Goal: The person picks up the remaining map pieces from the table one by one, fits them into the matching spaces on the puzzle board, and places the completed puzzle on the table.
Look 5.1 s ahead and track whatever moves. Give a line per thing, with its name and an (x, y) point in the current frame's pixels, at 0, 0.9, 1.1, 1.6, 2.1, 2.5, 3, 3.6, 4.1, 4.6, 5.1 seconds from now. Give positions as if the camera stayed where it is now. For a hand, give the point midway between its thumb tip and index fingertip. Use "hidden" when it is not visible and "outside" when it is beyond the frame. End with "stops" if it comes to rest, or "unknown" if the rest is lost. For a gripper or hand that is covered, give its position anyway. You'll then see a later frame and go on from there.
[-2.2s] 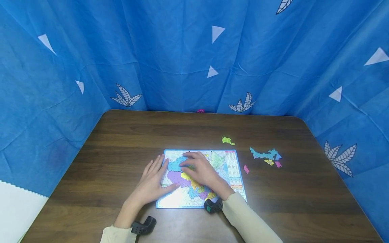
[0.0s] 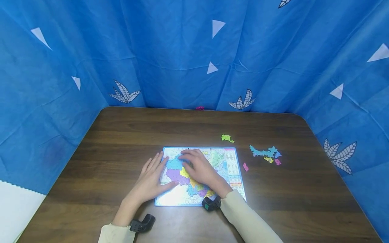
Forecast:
right hand: (179, 163) (179, 162) (180, 162) (184, 157) (194, 148) (200, 145) (214, 141) (227, 144) (237, 145) (246, 147) (256, 149)

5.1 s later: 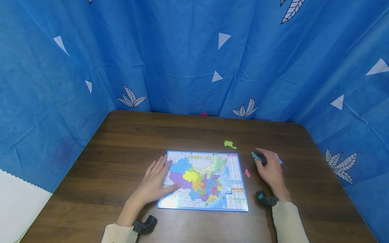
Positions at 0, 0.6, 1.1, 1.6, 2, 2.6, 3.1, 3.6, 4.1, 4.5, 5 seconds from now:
long curved blue map piece: (258, 158) (256, 157) (256, 155) (254, 154) (256, 153) (252, 150) (244, 153) (237, 152) (233, 151) (230, 150) (224, 149)
right hand: (258, 155) (258, 158) (258, 158) (257, 157) (257, 154) (252, 152) (243, 154) (237, 156) (234, 156) (231, 156) (227, 156)

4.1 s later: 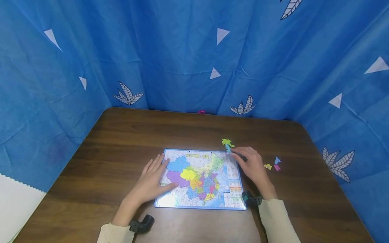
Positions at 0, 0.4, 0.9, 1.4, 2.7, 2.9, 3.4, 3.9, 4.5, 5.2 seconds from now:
long curved blue map piece: (232, 151) (229, 151) (224, 151) (220, 153) (209, 159) (208, 161) (204, 162) (203, 163) (200, 166) (199, 169)
right hand: (232, 154) (229, 154) (225, 155) (221, 157) (211, 162) (209, 163) (206, 166) (204, 166) (202, 169) (200, 171)

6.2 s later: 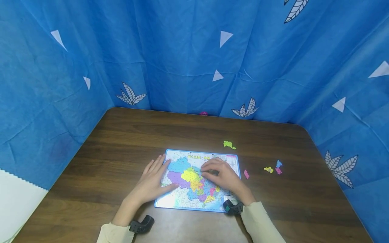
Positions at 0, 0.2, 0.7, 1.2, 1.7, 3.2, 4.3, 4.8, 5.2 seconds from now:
right hand: (200, 176) (200, 177) (199, 177) (199, 178) (197, 178) (211, 167) (233, 167) (238, 166) (241, 169)

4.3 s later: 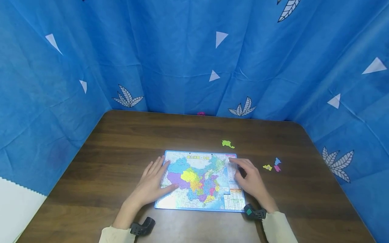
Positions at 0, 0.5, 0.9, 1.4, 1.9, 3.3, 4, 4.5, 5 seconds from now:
small oblong pink map piece: (246, 173) (246, 173) (247, 171) (245, 167) (244, 165) (243, 167) (242, 167) stops
right hand: (233, 167) (238, 165) (241, 168) (244, 167) (245, 165) (244, 165) (241, 167) stops

